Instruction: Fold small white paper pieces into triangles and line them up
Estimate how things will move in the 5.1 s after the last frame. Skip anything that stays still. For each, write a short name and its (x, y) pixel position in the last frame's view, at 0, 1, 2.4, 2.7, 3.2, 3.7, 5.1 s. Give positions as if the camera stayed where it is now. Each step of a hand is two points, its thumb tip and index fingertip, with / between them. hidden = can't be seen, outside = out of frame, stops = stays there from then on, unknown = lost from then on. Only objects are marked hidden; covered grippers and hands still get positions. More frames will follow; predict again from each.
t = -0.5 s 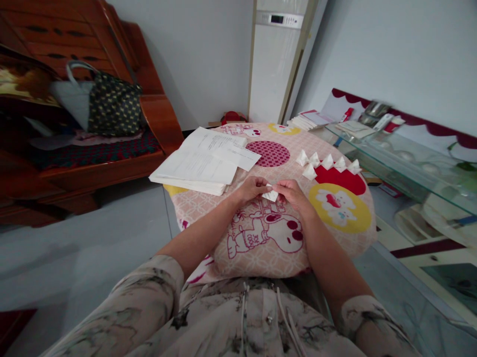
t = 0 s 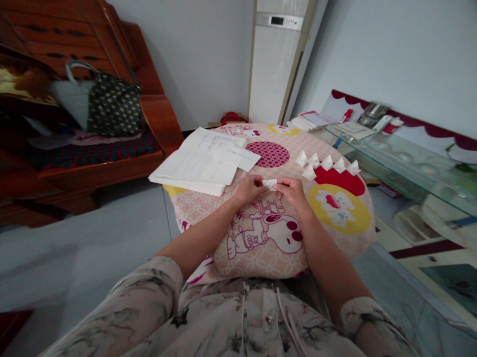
small folded white paper piece: (270, 184) (268, 200) stops
left hand: (266, 189)/(262, 188) (261, 205)/(263, 208) (261, 199)/(258, 198) (261, 198)/(257, 199) (262, 198)/(262, 197) (264, 199)/(261, 198) (271, 197)/(269, 190)
right hand: (274, 184)/(274, 189) (273, 206)/(272, 214) (272, 200)/(275, 205) (272, 200)/(275, 204) (272, 200)/(273, 200) (271, 200)/(272, 199) (269, 196)/(275, 205)

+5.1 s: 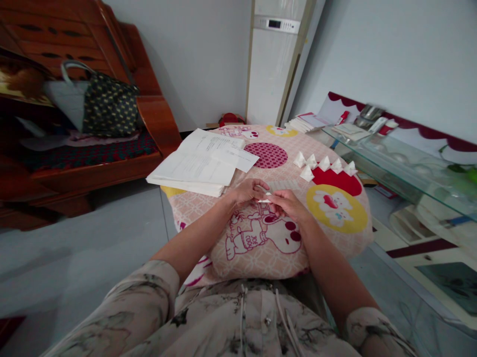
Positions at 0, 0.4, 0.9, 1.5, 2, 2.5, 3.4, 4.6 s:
small folded white paper piece: (265, 198) (273, 191) (272, 193) (273, 191) (271, 194) (270, 196) (267, 198) (270, 190)
left hand: (269, 198)/(267, 190) (268, 194)/(266, 194) (268, 197)/(264, 198) (273, 195)/(269, 201) (271, 202)/(268, 203) (271, 203)/(268, 203) (272, 192)/(266, 199) (272, 191)/(262, 200)

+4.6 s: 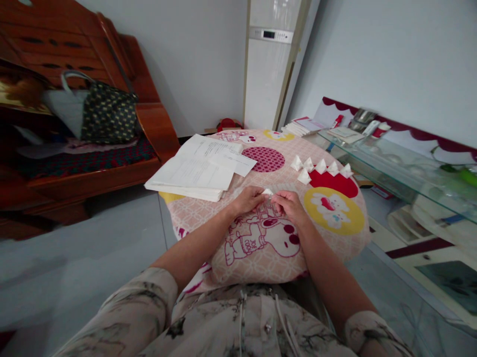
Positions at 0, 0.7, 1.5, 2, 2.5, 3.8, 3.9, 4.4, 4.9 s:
small folded white paper piece: (268, 193) (265, 201) stops
left hand: (270, 195)/(260, 203) (258, 207)/(265, 195) (262, 204)/(265, 202) (265, 202)/(265, 202) (261, 198)/(261, 199) (257, 197)/(264, 197) stops
right hand: (271, 197)/(274, 205) (272, 202)/(270, 196) (267, 200)/(271, 207) (268, 199)/(271, 205) (270, 197)/(270, 203) (275, 197)/(276, 203) (272, 197)/(276, 204) (269, 202)/(265, 201) (266, 203)/(262, 200)

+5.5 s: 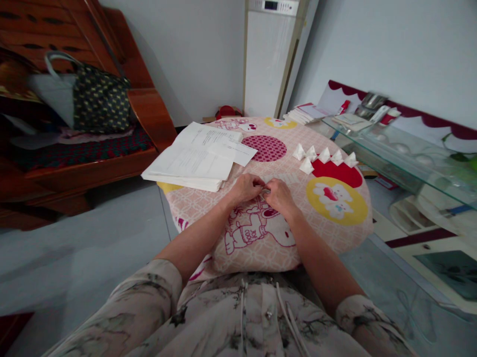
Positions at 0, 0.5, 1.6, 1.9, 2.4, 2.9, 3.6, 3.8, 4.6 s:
small folded white paper piece: (265, 193) (266, 185) (273, 187) (271, 189) (272, 192) (273, 193) (274, 193) (274, 192) (270, 189)
left hand: (258, 189)/(264, 187) (263, 188)/(272, 182) (263, 192)/(271, 183) (264, 193)/(271, 183) (263, 194)/(269, 190) (266, 195)/(273, 190) (267, 195)/(274, 191) (267, 196)/(274, 190) (261, 189)/(270, 184)
right hand: (265, 193)/(263, 192) (266, 192)/(263, 192) (280, 181)/(276, 181) (273, 188)/(273, 188) (276, 193)/(275, 189) (279, 193)/(276, 190) (277, 189)/(275, 192) (278, 188)/(276, 193) (278, 188)/(279, 195)

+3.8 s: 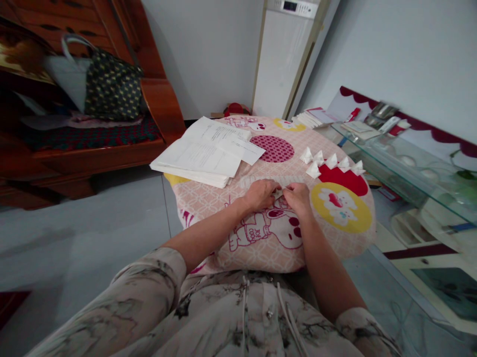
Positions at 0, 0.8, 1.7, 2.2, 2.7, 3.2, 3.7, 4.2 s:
small folded white paper piece: (279, 193) (275, 190) (271, 189) (274, 184) (274, 180) (275, 178) (278, 178) (275, 182)
left hand: (271, 196)/(279, 191) (266, 189)/(276, 185) (258, 185)/(265, 183) (260, 184)/(266, 176) (265, 181)/(267, 172) (266, 180)/(268, 172) (263, 176)/(268, 171) (267, 181)/(268, 180)
right hand: (283, 190)/(281, 194) (284, 190)/(283, 197) (283, 191)/(282, 195) (287, 185)/(284, 188) (289, 182)/(285, 187) (289, 182)/(286, 187) (291, 182)/(287, 187) (286, 183)/(284, 191)

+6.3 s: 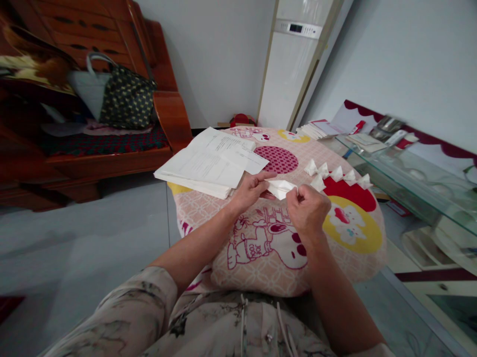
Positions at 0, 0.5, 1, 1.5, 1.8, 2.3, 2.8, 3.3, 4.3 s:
small folded white paper piece: (280, 188) (285, 187) (286, 188) (278, 196) (279, 198) (274, 202) (275, 201) (274, 201) (332, 183)
left hand: (271, 183)/(278, 176) (272, 183)/(279, 166) (265, 172)/(279, 170) (278, 187)/(278, 185) (275, 193)/(276, 191) (270, 195)/(271, 193) (264, 187)/(265, 192) (261, 186)/(263, 187) (266, 192)/(264, 192)
right hand: (297, 191)/(298, 206) (306, 188)/(305, 205) (306, 189)/(307, 206) (291, 190)/(299, 205) (291, 187)/(291, 205) (284, 197)/(284, 205) (288, 193)/(287, 202) (289, 205)/(281, 201) (340, 191)/(333, 190)

